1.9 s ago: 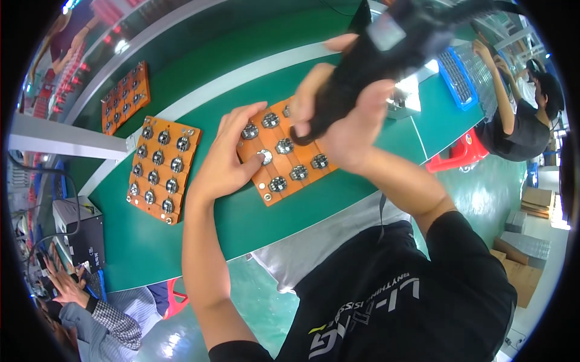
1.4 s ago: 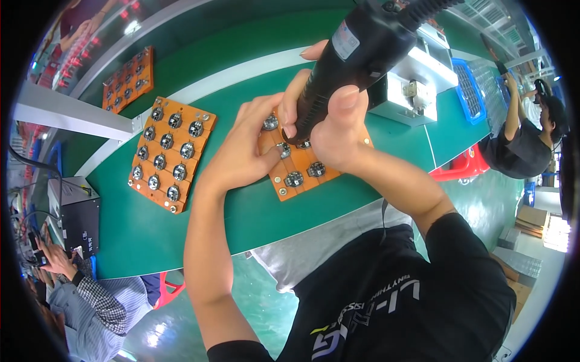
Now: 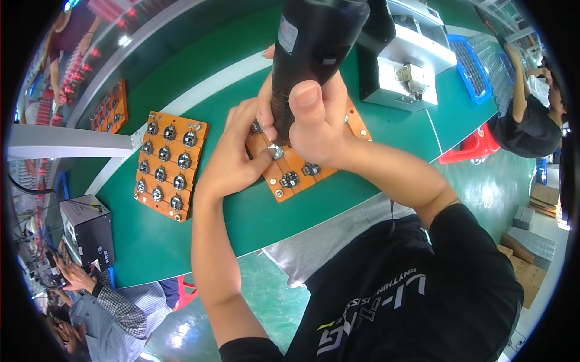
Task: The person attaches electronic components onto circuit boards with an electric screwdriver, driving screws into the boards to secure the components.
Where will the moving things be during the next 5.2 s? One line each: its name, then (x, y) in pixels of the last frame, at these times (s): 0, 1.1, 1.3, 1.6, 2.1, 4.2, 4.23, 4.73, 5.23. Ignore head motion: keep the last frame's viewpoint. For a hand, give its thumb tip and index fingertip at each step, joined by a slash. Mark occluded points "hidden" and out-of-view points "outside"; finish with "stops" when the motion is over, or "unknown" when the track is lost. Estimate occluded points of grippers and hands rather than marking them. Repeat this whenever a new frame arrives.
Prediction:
black electric screwdriver: (311, 52) (260, 67) (334, 27) (499, 53) (464, 43) (473, 46) (471, 44) (395, 28) (390, 27)
orange tray of round circuit boards: (304, 147) (304, 140) (301, 138) (312, 135) (321, 151) stops
left hand: (266, 153)/(271, 106) (263, 152)/(260, 126) (265, 140)/(267, 107) (305, 113)/(308, 81) (310, 134)/(322, 105) (306, 127)/(318, 112) stops
right hand: (312, 90)/(266, 48) (247, 105)/(242, 69) (344, 45)/(311, 22) (516, 88)/(490, 42) (495, 63)/(451, 36) (505, 90)/(484, 46) (505, 84)/(481, 43) (410, 37)/(354, 23) (405, 46)/(348, 27)

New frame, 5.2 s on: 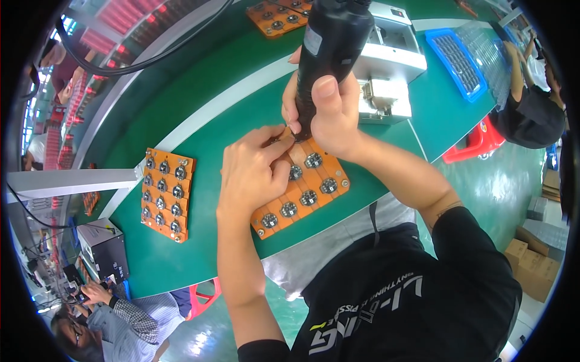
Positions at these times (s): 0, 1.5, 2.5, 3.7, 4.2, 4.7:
black electric screwdriver: (328, 52) (438, 43) (300, 62) (369, 33) (438, 38) (319, 58)
left hand: (278, 156)/(289, 142) (263, 165)/(272, 149) (274, 164)/(277, 152) (261, 167)/(272, 150) (252, 170)/(265, 146) (248, 170)/(264, 144)
right hand: (334, 78)/(292, 59) (467, 41)/(419, 26) (297, 92)/(269, 60) (364, 37)/(337, 19) (457, 45)/(411, 18) (330, 87)/(280, 51)

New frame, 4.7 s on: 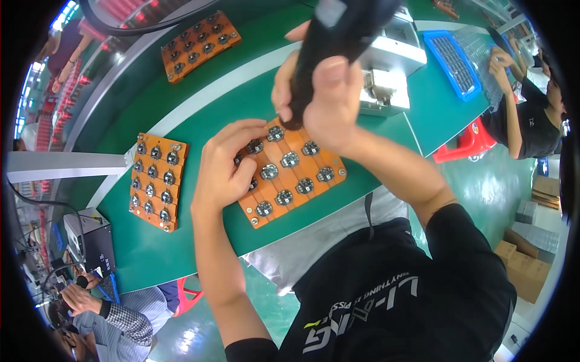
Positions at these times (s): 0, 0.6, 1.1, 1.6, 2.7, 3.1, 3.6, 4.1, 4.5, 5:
black electric screwdriver: (332, 41) (285, 51) (277, 49) (449, 40) (257, 68) (227, 67) (321, 41) (440, 45) (371, 45) (257, 65)
left hand: (244, 156)/(261, 131) (246, 160)/(263, 137) (244, 156)/(258, 135) (232, 167)/(243, 152) (248, 165)/(252, 153) (250, 163)/(252, 151) (241, 167)/(252, 151) (235, 162)/(249, 149) stops
right hand: (346, 65)/(289, 34) (271, 85)/(248, 65) (260, 71)/(246, 54) (491, 65)/(445, 19) (252, 86)/(234, 59) (209, 90)/(207, 76) (308, 44)/(299, 44) (495, 80)/(462, 37) (387, 23)/(335, 24) (253, 72)/(230, 64)

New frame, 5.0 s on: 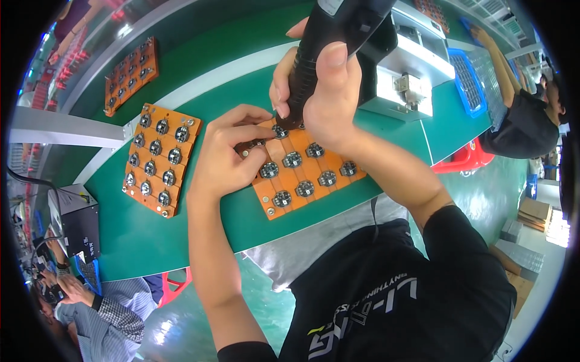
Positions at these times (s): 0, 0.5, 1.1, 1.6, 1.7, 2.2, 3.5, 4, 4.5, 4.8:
black electric screwdriver: (331, 38) (300, 43) (348, 19) (482, 60) (479, 58) (340, 42) (271, 28) (474, 62) (441, 59) (322, 25)
left hand: (257, 146)/(271, 132) (260, 145)/(271, 131) (247, 150)/(259, 131) (248, 156)/(254, 141) (247, 155)/(252, 141) (253, 153)/(254, 141) (252, 157)/(253, 143) (245, 157)/(250, 142) (244, 158)/(250, 143) (240, 160)/(248, 141)
right hand: (346, 40)/(288, 34) (289, 70)/(261, 56) (350, 28)/(331, 31) (504, 71)/(463, 37) (498, 65)/(459, 37) (371, 57)/(297, 27) (251, 53)/(254, 43) (509, 87)/(483, 51) (473, 52)/(409, 28) (348, 13)/(282, 15)

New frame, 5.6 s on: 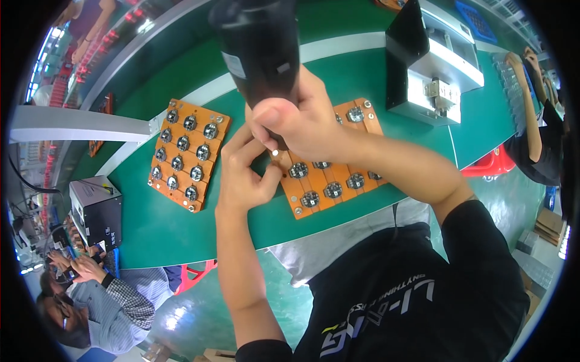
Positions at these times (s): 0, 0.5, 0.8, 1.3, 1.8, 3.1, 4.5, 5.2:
black electric screwdriver: (263, 62) (330, 25) (504, 67) (452, 64) (456, 42) (454, 48) (448, 47) (446, 51)
orange tray of round circuit boards: (332, 159) (336, 159) (336, 159) (336, 154) (331, 155) (320, 126) (243, 20) (234, 28)
orange tray of round circuit boards: (185, 155) (185, 155) (185, 155) (185, 155) (185, 155) (185, 155) (185, 155) (199, 147)
left hand: (268, 164)/(273, 145) (266, 158)/(267, 125) (303, 204)/(243, 166) (325, 202)/(255, 159) (327, 211)/(252, 167) (357, 169)/(283, 164) (228, 66)/(199, 30) (217, 174)/(162, 113)
right hand: (249, 112)/(240, 86) (304, 38)/(304, 45) unknown

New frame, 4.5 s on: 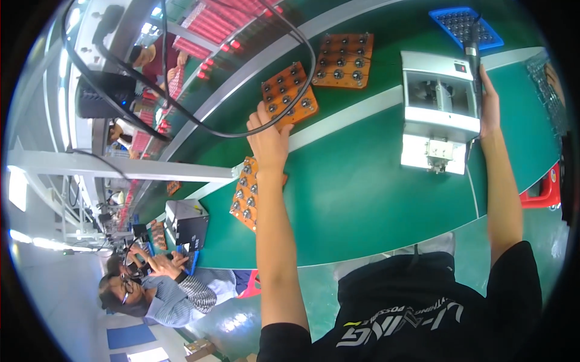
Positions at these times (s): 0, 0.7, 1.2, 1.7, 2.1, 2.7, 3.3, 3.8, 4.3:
black electric screwdriver: (475, 77) (478, 79) (478, 78) (518, 102) (496, 94) (481, 123) (482, 120) (509, 97) (535, 90)
orange tray of round circuit boards: (248, 192) (269, 189) (344, 188) (376, 173) (384, 166) (394, 155) (403, 152) (416, 144) (431, 144)
left hand: (287, 130)/(258, 106) (282, 208)/(242, 163) (345, 224)/(338, 151) (384, 215)/(378, 136) (369, 165)/(364, 144) (417, 194)/(420, 178) (437, 189)/(434, 173) (440, 185)/(442, 167) (447, 179)/(450, 167)
right hand: (480, 67)/(468, 79) (481, 75)/(466, 77) (483, 66)/(469, 69) (550, 108)/(500, 60) (513, 103)/(479, 74) (503, 137)/(462, 103) (484, 136)/(461, 110) (532, 111)/(492, 65) (551, 99)/(522, 69)

